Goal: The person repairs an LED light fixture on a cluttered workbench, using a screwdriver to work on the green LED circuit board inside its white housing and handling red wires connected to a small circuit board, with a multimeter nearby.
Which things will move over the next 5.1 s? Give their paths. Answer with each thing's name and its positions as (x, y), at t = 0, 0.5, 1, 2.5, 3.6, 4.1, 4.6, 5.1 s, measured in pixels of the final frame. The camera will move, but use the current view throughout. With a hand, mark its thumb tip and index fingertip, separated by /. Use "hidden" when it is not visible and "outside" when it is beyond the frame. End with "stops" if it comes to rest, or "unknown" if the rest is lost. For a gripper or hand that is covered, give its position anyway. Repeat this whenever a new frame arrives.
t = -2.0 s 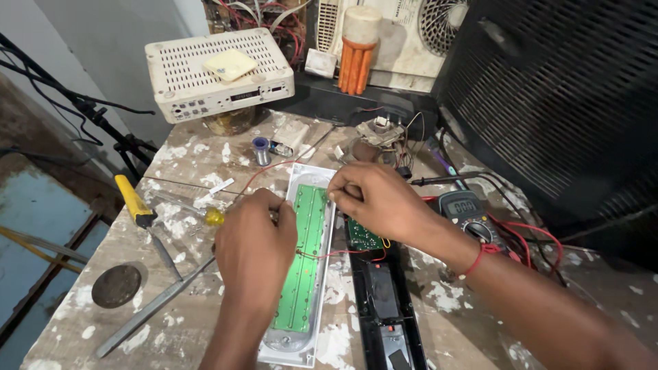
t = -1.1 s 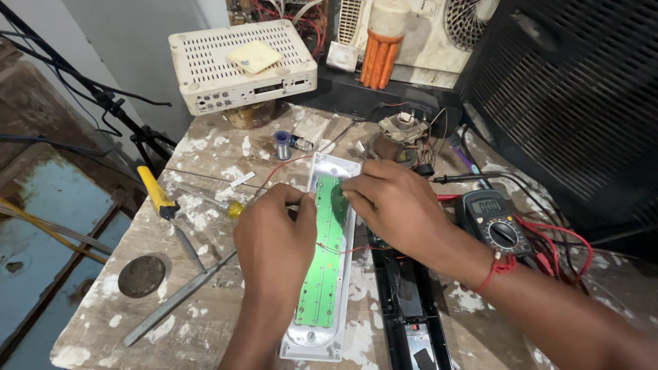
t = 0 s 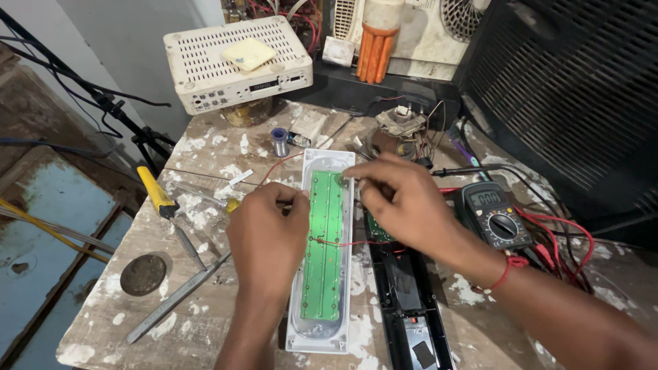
white light housing with green LED board: (323, 248) (328, 265) stops
screwdriver with translucent yellow handle: (230, 206) (230, 206) (260, 218) (305, 169) (402, 148) (397, 154) stops
left hand: (301, 196)/(298, 201) (309, 210)/(303, 214) (248, 200)/(252, 182) (268, 167)/(279, 171) (318, 208)/(296, 199) (326, 219)/(304, 207) stops
right hand: (370, 189)/(350, 174) (357, 190)/(359, 184) (356, 179)/(356, 166) (364, 157)/(356, 167) (431, 110)/(426, 101) (421, 119)/(416, 112) stops

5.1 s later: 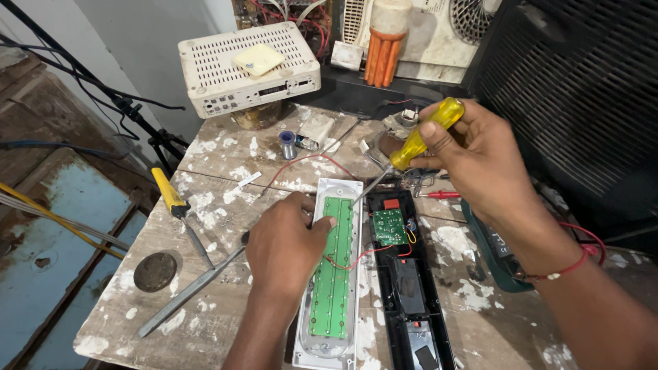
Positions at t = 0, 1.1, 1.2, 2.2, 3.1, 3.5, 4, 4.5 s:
screwdriver with translucent yellow handle: (401, 159) (400, 162) (399, 160) (395, 163) (389, 167) (395, 167) (387, 170) (381, 175)
right hand: (425, 125)/(421, 118) (415, 124)/(434, 97) (411, 127)/(431, 92) (402, 137)/(414, 97) (412, 151)/(402, 88) (406, 151)/(406, 89) (384, 154)/(389, 94) (383, 161)/(378, 101)

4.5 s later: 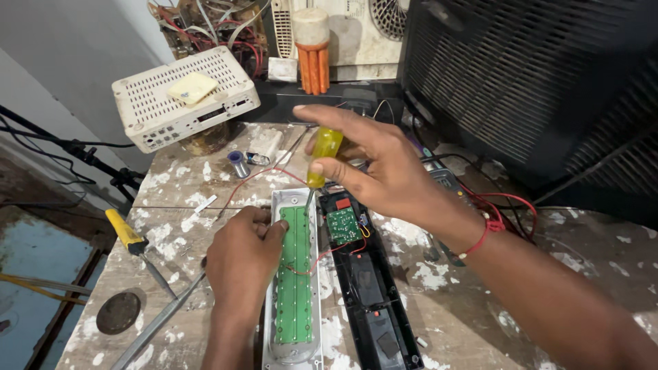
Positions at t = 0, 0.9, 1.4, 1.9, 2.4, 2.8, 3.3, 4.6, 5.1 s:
left hand: (282, 226)/(269, 223) (269, 238)/(275, 203) (273, 235)/(276, 204) (279, 231)/(268, 191) (272, 239)/(275, 197) stops
right hand: (316, 164)/(300, 110) (341, 142)/(314, 94) (335, 148)/(324, 100) (338, 137)/(324, 94) (334, 147)/(316, 101) (315, 163)/(309, 125) (319, 150)/(339, 119) (324, 154)/(310, 106) (322, 156)/(316, 114)

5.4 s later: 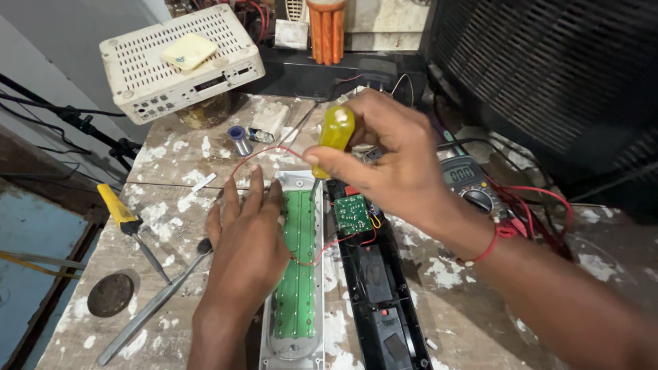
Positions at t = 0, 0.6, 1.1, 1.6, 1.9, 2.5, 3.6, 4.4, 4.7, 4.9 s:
screwdriver with translucent yellow handle: (324, 164) (337, 160) (334, 161) (320, 170) (323, 166) (348, 117) (116, 304) (132, 309) (126, 303) (128, 298)
left hand: (273, 223)/(272, 185) (274, 228)/(274, 183) (274, 229)/(276, 184) (274, 225)/(275, 183) (276, 223)/(276, 181) (279, 226)/(273, 184) (95, 297)/(98, 296) (106, 286)/(99, 296) (100, 285)/(96, 295) (103, 279)/(97, 286)
right hand: (314, 154)/(333, 135) (350, 127)/(362, 55) (324, 142)/(319, 89) (319, 164)/(291, 108) (317, 160)/(302, 104) (364, 85)/(390, 50) (216, 279)/(205, 264) (210, 290)/(218, 280) (227, 281)/(229, 270) (234, 261)/(237, 253)

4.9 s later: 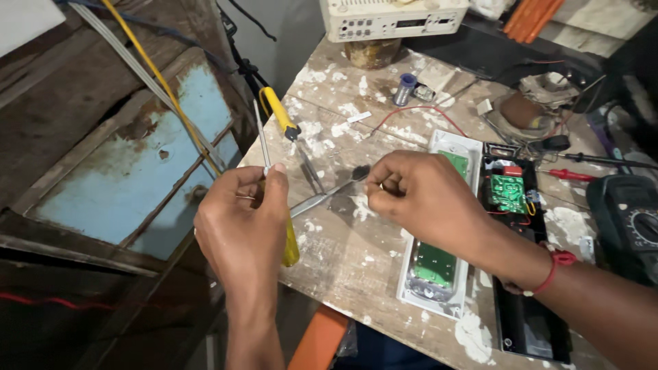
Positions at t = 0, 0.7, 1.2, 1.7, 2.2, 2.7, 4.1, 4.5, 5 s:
white light housing with green LED board: (442, 221) (442, 221) (442, 221) (440, 222) (440, 206) (438, 197) (433, 199) stops
screwdriver with translucent yellow handle: (278, 195) (379, 193) (386, 217) stops
left hand: (276, 169)/(260, 174) (385, 196)/(368, 195) (403, 181)/(396, 178) (417, 189)/(402, 196) (421, 176)/(409, 173) (418, 186)/(408, 175) (415, 185)/(400, 178) stops
right hand: (374, 198)/(374, 193) (488, 151)/(482, 154) (479, 167)/(474, 169) (471, 159)/(465, 166) (458, 170)/(460, 173) (449, 182)/(451, 173) (433, 200)/(420, 185) stops

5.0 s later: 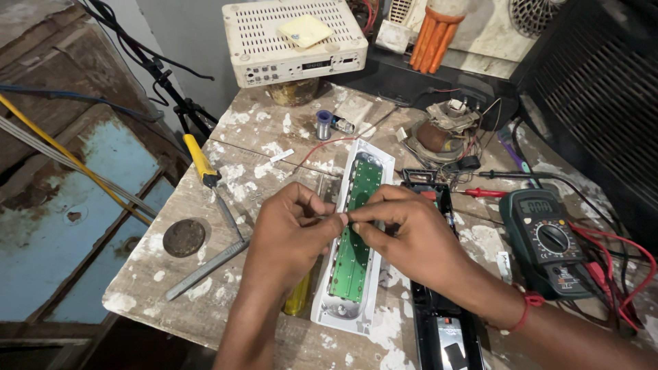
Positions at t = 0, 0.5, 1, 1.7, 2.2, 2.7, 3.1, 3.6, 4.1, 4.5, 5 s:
left hand: (342, 217)/(327, 212) (342, 218)/(326, 213) (337, 218)/(321, 212) (335, 218)/(317, 214) (335, 219)/(315, 214) (335, 218)/(316, 215) (333, 217)/(315, 215) (333, 220)/(315, 217) (333, 220)/(314, 218) (335, 217)/(315, 218) (344, 216)/(328, 209)
right hand: (361, 231)/(351, 218) (360, 233)/(350, 219) (357, 226)/(349, 215) (374, 236)/(356, 223) (367, 247)/(353, 229) (371, 237)/(353, 222) (375, 226)/(359, 217) (374, 242)/(355, 223) (403, 187)/(409, 156) (389, 189)/(410, 152) (386, 196)/(390, 168)

